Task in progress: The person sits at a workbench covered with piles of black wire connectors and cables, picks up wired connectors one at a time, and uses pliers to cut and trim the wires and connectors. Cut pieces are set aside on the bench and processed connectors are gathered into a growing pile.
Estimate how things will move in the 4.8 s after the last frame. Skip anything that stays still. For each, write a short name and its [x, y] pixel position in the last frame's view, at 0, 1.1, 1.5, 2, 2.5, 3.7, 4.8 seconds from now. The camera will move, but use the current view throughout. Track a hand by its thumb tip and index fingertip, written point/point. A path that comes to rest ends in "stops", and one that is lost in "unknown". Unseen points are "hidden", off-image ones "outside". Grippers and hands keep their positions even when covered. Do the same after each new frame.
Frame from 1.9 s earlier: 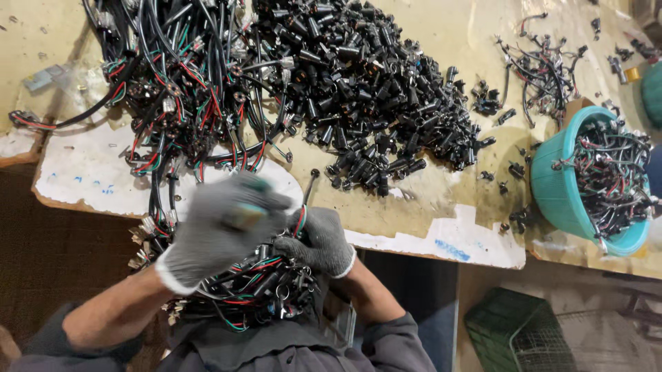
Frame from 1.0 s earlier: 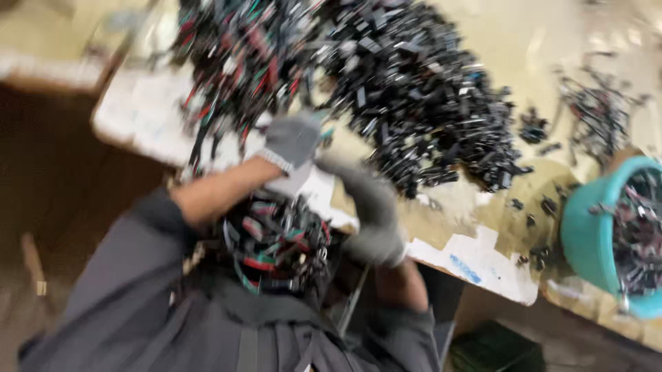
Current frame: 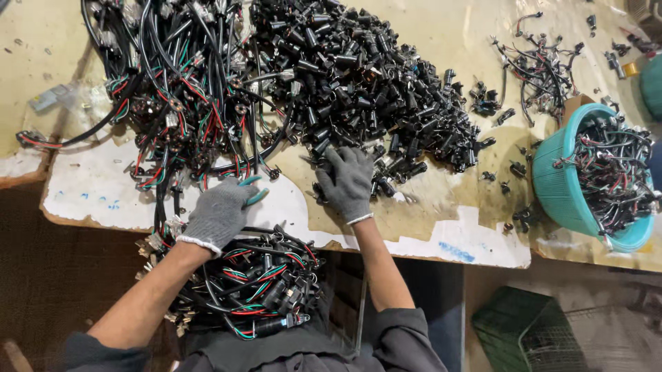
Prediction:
pliers with teal and yellow handles: [251, 190] [247, 176] [272, 212] [265, 211] [263, 213] [216, 143] [236, 175]
black cable with red and green wires: hidden hidden [297, 198] [295, 195] [289, 199] [232, 245] hidden
black cylindrical connector: [333, 160] [339, 191] [302, 233] [293, 240] [297, 236] hidden hidden
left hand: [251, 200]/[258, 194] [260, 186]/[257, 175] [293, 231]/[300, 211] [284, 229]/[292, 213] [283, 232]/[292, 217] [245, 151]/[239, 151] [250, 193]/[242, 179]
right hand: [317, 175]/[329, 152] [320, 181]/[326, 178] [276, 255]/[283, 213] [283, 269]/[291, 227] [282, 264]/[285, 213] [287, 330]/[276, 283] [344, 182]/[328, 173]

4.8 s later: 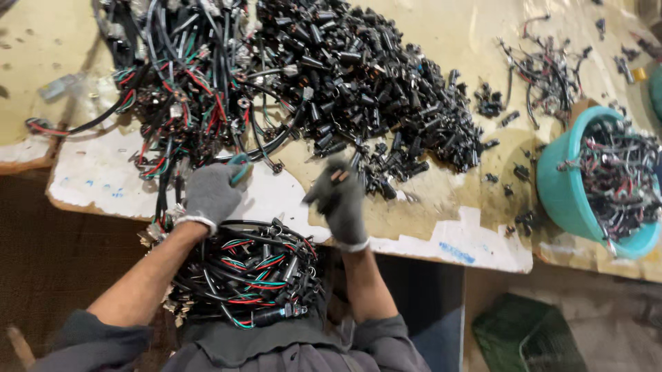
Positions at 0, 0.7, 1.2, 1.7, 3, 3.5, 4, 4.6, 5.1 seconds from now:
pliers with teal and yellow handles: [239, 168] [212, 179] [245, 217] [216, 170] [245, 121] [274, 174] [253, 179] [273, 185] [275, 191]
black cable with red and green wires: hidden [244, 160] [264, 170] [274, 164] [241, 228] hidden hidden hidden hidden
black cable with red and green wires: hidden hidden hidden hidden hidden hidden hidden [305, 194] [303, 178]
black cylindrical connector: [338, 177] [305, 218] [291, 222] [289, 211] hidden hidden hidden hidden hidden
black cylindrical connector: hidden [333, 176] [333, 176] [333, 176] [333, 176] [334, 183] [353, 184] [313, 215] [308, 222]
left hand: [252, 187]/[245, 173] [246, 196]/[248, 182] [267, 232]/[272, 214] [251, 175]/[256, 174] [262, 136]/[238, 142] [282, 194]/[269, 185] [257, 194]/[251, 190] [293, 210]/[300, 194] [299, 218]/[306, 205]
right hand: [344, 176]/[329, 168] [293, 225]/[300, 219] [276, 250]/[290, 215] [271, 219]/[279, 210] [301, 315]/[284, 288] [332, 181]/[336, 177] [360, 189]/[347, 178] [303, 215]/[306, 204] [285, 231]/[291, 192]

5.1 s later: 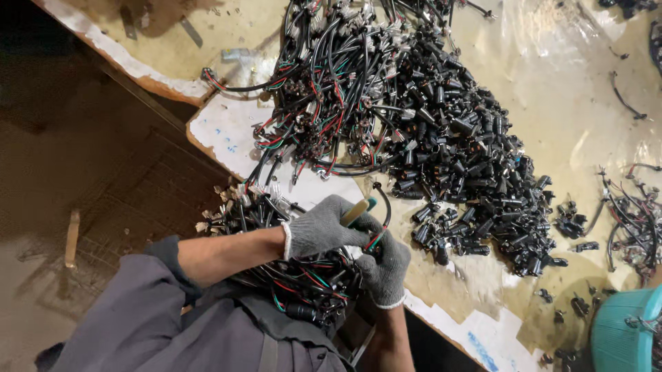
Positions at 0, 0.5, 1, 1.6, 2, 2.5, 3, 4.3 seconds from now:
pliers with teal and yellow handles: [357, 212] [346, 210] [344, 157] [333, 196] [336, 193] [338, 196] [357, 234] [333, 166]
black cable with red and green wires: [387, 212] [380, 219] [312, 237] hidden hidden hidden hidden hidden
black cable with red and green wires: hidden hidden hidden hidden hidden [336, 161] [371, 206] [286, 254]
black cylindrical connector: hidden hidden hidden [420, 206] [441, 248] [375, 258] [363, 263] hidden
left hand: [368, 244]/[377, 237] [364, 215]/[361, 237] [358, 170]/[332, 163] [332, 210]/[328, 198] [339, 203]/[333, 195] [334, 213]/[328, 203] [355, 253]/[362, 242] [339, 189]/[320, 183]
right hand: [353, 251]/[367, 219] [336, 267]/[349, 252] [329, 308]/[336, 271] [417, 207]/[422, 202] [437, 242]/[440, 236] [359, 244]/[375, 247] [337, 275]/[363, 247] [409, 204]/[409, 190]

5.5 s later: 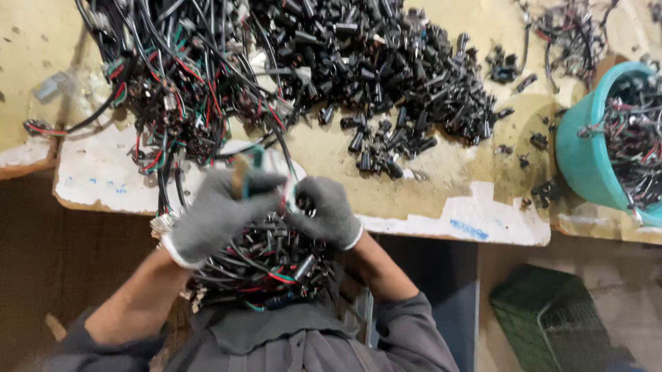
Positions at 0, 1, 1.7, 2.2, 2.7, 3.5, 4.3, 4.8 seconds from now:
pliers with teal and yellow handles: [246, 173] [305, 293] [240, 138] [261, 170] [254, 161] [188, 223] [275, 184] [260, 162]
black cable with red and green wires: [284, 155] [223, 216] [238, 249] hidden hidden hidden hidden hidden
black cable with red and green wires: hidden hidden hidden [270, 130] [271, 119] [290, 187] hidden hidden
black cylindrical connector: hidden hidden hidden [342, 115] [352, 169] [284, 232] hidden hidden
black cylindrical connector: hidden hidden hidden hidden hidden hidden [358, 145] [375, 157]
left hand: [276, 197]/[283, 182] [316, 294]/[312, 276] [249, 149]/[227, 148] [261, 181]/[260, 174] [260, 173]/[261, 160] [258, 245]/[258, 237] [259, 194]/[256, 192] [253, 180]/[254, 176]
right hand: [285, 214]/[295, 192] [284, 244]/[275, 218] [297, 327]/[285, 302] [342, 121]/[339, 113] [334, 153]/[344, 150] [277, 252]/[287, 228] [342, 154]/[360, 154] [355, 159]/[368, 144]

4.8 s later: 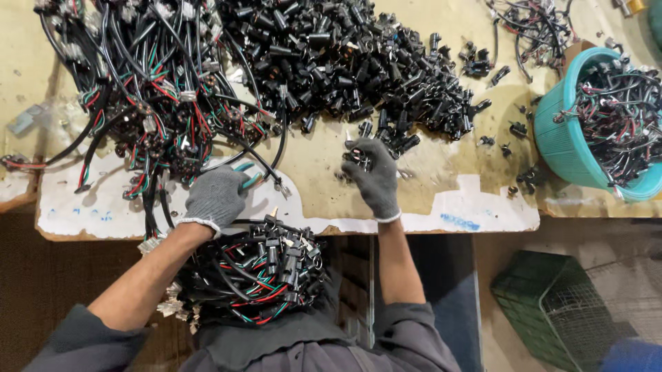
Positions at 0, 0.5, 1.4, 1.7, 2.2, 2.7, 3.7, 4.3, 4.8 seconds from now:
pliers with teal and yellow handles: [247, 175] [243, 180] [248, 217] [247, 113] [242, 193] [257, 181] [242, 163] [173, 188] [249, 178]
black cable with red and green wires: [248, 150] [282, 199] hidden hidden [272, 214] stops
black cable with red and green wires: hidden hidden hidden hidden [263, 166] [253, 132] [252, 129] [301, 194] hidden
black cylindrical connector: [359, 159] [309, 212] hidden hidden [307, 176] stops
black cylindrical connector: hidden hidden hidden hidden [353, 172] [366, 162] [313, 206] [293, 226] hidden
left hand: [242, 193]/[242, 189] [272, 208]/[280, 191] [278, 227]/[277, 232] [235, 117]/[228, 116] [260, 199]/[252, 195] [245, 197]/[255, 191] [252, 180]/[257, 167] [217, 200]/[229, 214] [272, 200]/[269, 203]
right hand: [339, 163]/[351, 147] [297, 223]/[299, 206] [295, 315]/[274, 274] [273, 284]/[268, 254] [339, 180]/[351, 173] [373, 162]/[375, 151] [291, 209]/[306, 197] [267, 244]/[287, 224] [296, 319]/[270, 272]

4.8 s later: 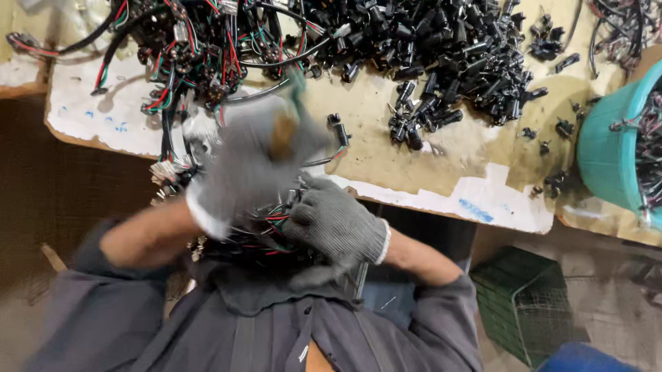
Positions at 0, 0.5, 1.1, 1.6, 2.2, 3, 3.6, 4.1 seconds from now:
pliers with teal and yellow handles: [288, 119] [258, 34] [282, 117] [236, 69] [194, 102] [294, 105] [294, 104] [297, 111]
black cable with red and green wires: hidden hidden [277, 63] [283, 70] [279, 100] [288, 50] stops
left hand: [308, 150]/[303, 152] [277, 75]/[251, 65] [287, 133]/[275, 124] [269, 107]/[272, 84] [257, 127]/[258, 95] [294, 120]/[287, 113] [298, 122]/[287, 115] [301, 128]/[289, 122]
right hand: [306, 274]/[289, 224] [364, 120]/[378, 104] [377, 86]/[393, 72] [353, 156]/[348, 158] [345, 163]/[346, 165] outside outside [369, 121]/[365, 130]

